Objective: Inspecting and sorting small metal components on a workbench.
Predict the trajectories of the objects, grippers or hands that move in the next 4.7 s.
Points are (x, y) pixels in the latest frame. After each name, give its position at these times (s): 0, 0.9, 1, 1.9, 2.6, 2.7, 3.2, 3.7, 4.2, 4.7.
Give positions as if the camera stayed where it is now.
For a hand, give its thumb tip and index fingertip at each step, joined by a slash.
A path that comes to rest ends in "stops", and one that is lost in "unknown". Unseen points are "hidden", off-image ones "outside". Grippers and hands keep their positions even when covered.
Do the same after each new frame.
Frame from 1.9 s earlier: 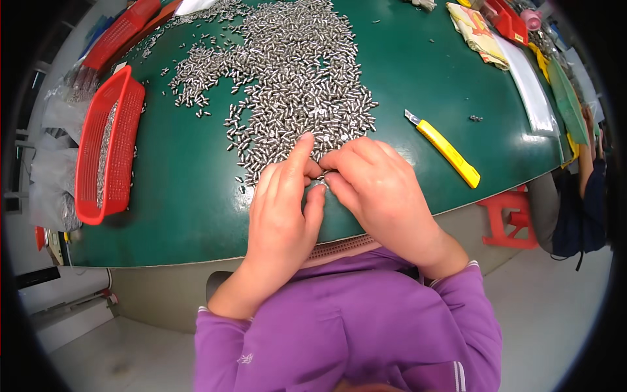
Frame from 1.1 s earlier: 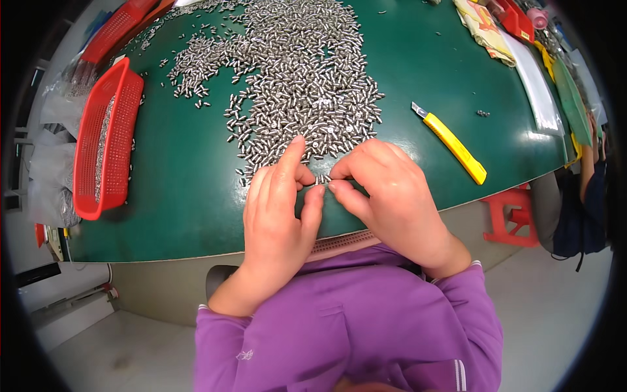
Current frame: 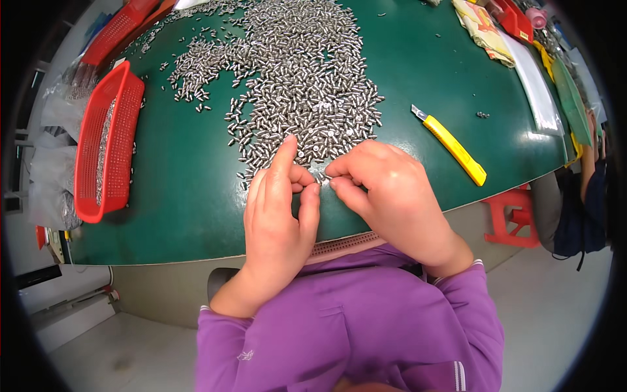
small bunch of silver metal pins: hidden hidden hidden hidden hidden hidden hidden (322, 173) (321, 182) (324, 190)
left hand: (307, 187)/(291, 132) (306, 188)/(290, 129) (306, 187)/(288, 128) (310, 190)/(294, 134) (310, 192)/(294, 136) (307, 193)/(293, 135) (291, 189)/(278, 131) (308, 191)/(306, 132) (310, 193)/(302, 134) (314, 195)/(319, 141)
right hand: (340, 184)/(340, 172) (338, 188)/(335, 177) (338, 189)/(335, 177) (334, 192)/(337, 183) (333, 194)/(338, 183) (333, 195)/(338, 182) (336, 229)/(334, 217) (340, 182)/(336, 166) (341, 188)/(342, 178) (347, 199)/(344, 192)

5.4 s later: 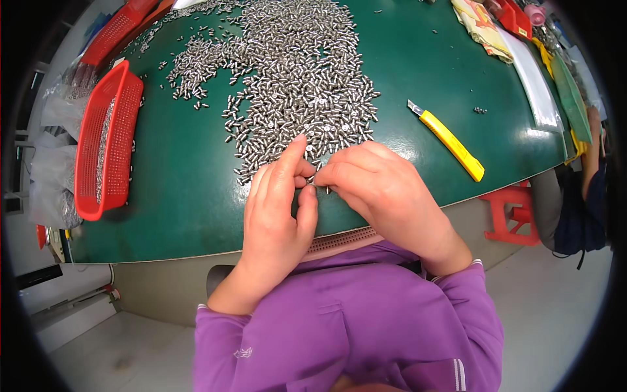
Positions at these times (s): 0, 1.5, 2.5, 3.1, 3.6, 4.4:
left hand: (305, 187)/(303, 135) (314, 194)/(312, 140) (311, 196)/(304, 142) (297, 196)/(291, 136) (296, 189)/(284, 125) (295, 187)/(268, 122)
right hand: (337, 192)/(324, 179) (336, 198)/(330, 175) (329, 194)/(317, 167) (328, 201)/(319, 176) (337, 205)/(329, 184) (325, 187)/(316, 179)

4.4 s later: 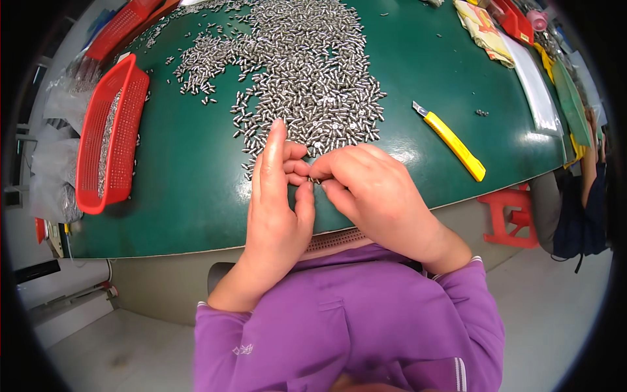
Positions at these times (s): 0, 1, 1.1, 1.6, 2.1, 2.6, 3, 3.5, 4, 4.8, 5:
small bunch of silver metal pins: (313, 180) (308, 181) (310, 182) (310, 182) (334, 230) hidden hidden hidden hidden hidden hidden
small bunch of silver metal pins: hidden hidden hidden hidden hidden (323, 168) (322, 173) (323, 183) (323, 184) (317, 181) (316, 183)
left hand: (301, 184)/(278, 117) (301, 186)/(279, 127) (302, 186)/(280, 127) (296, 191)/(278, 128) (290, 190)/(276, 127) (310, 181)/(303, 120) (312, 181)/(305, 122) (305, 183)/(309, 130) (304, 185)/(313, 134) (307, 186)/(301, 128) (306, 193)/(294, 130)
right hand: (331, 184)/(323, 175) (323, 181)/(327, 175) (325, 183)/(331, 178) (328, 190)/(330, 179) (339, 230)/(337, 214) (342, 168)/(338, 158) (337, 181)/(335, 167) (339, 186)/(336, 171) (339, 186)/(335, 170) (336, 188)/(333, 179) (335, 191)/(333, 181)

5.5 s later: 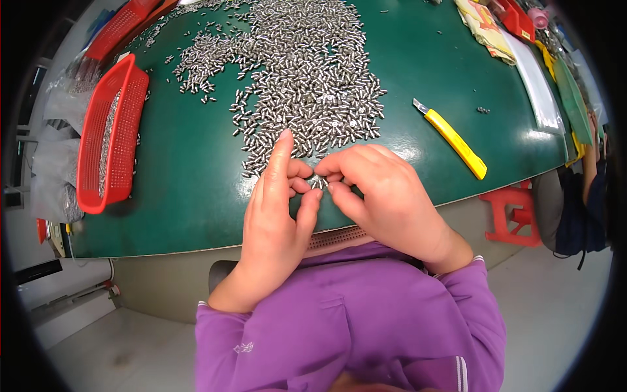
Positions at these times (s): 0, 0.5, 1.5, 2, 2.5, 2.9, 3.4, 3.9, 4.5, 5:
left hand: (312, 193)/(287, 126) (312, 191)/(288, 125) (309, 192)/(301, 137) (310, 191)/(303, 140) (306, 195)/(296, 134) (289, 193)/(270, 127) (307, 180)/(296, 121) (312, 181)/(313, 126) (315, 201)/(301, 134) (307, 196)/(288, 129)
right hand: (336, 185)/(328, 172) (333, 186)/(334, 176) (334, 187)/(336, 178) (332, 191)/(336, 183) (332, 192)/(332, 182) (325, 196)/(326, 180) (345, 205)/(342, 187) (344, 177)/(343, 171) (344, 190)/(337, 182) (331, 194)/(328, 180)

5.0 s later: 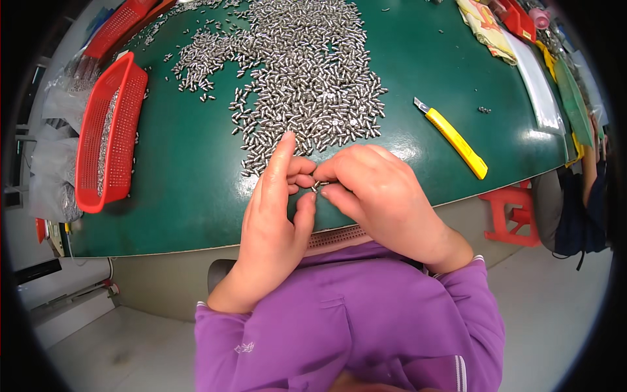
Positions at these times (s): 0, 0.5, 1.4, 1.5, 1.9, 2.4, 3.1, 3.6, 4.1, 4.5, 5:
small bunch of silver metal pins: hidden hidden hidden hidden hidden hidden hidden hidden hidden (320, 149) (324, 176)
left hand: (307, 195)/(289, 128) (302, 194)/(286, 128) (304, 193)/(287, 131) (304, 193)/(288, 131) (304, 196)/(294, 135) (306, 198)/(300, 134) (298, 195)/(292, 131) (276, 186)/(266, 129) (279, 186)/(271, 130) (310, 171)/(303, 113) (316, 189)/(315, 128)
right hand: (332, 193)/(328, 179) (331, 192)/(334, 185) (326, 194)/(331, 183) (326, 195)/(331, 184) (326, 200)/(334, 188) (323, 201)/(329, 188) (327, 203)/(330, 183) (334, 196)/(331, 185) (339, 230)/(330, 218) (341, 161)/(337, 143) (341, 181)/(348, 172)

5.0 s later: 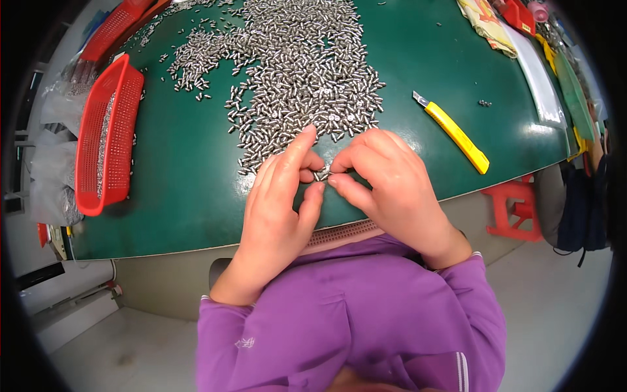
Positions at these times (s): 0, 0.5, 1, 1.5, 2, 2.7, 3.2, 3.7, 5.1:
left hand: (315, 187)/(312, 125) (314, 185)/(315, 128) (313, 186)/(313, 127) (314, 185)/(310, 123) (312, 183)/(312, 124) (317, 182)/(312, 115) (313, 190)/(307, 122) (316, 186)/(303, 125) (292, 186)/(269, 118)
right hand: (339, 179)/(347, 170) (335, 187)/(337, 178) (337, 177)/(343, 171) (342, 184)/(343, 174) (346, 183)/(338, 166) (344, 180)/(330, 134) (340, 187)/(325, 142) (338, 185)/(327, 143) (331, 198)/(327, 181)

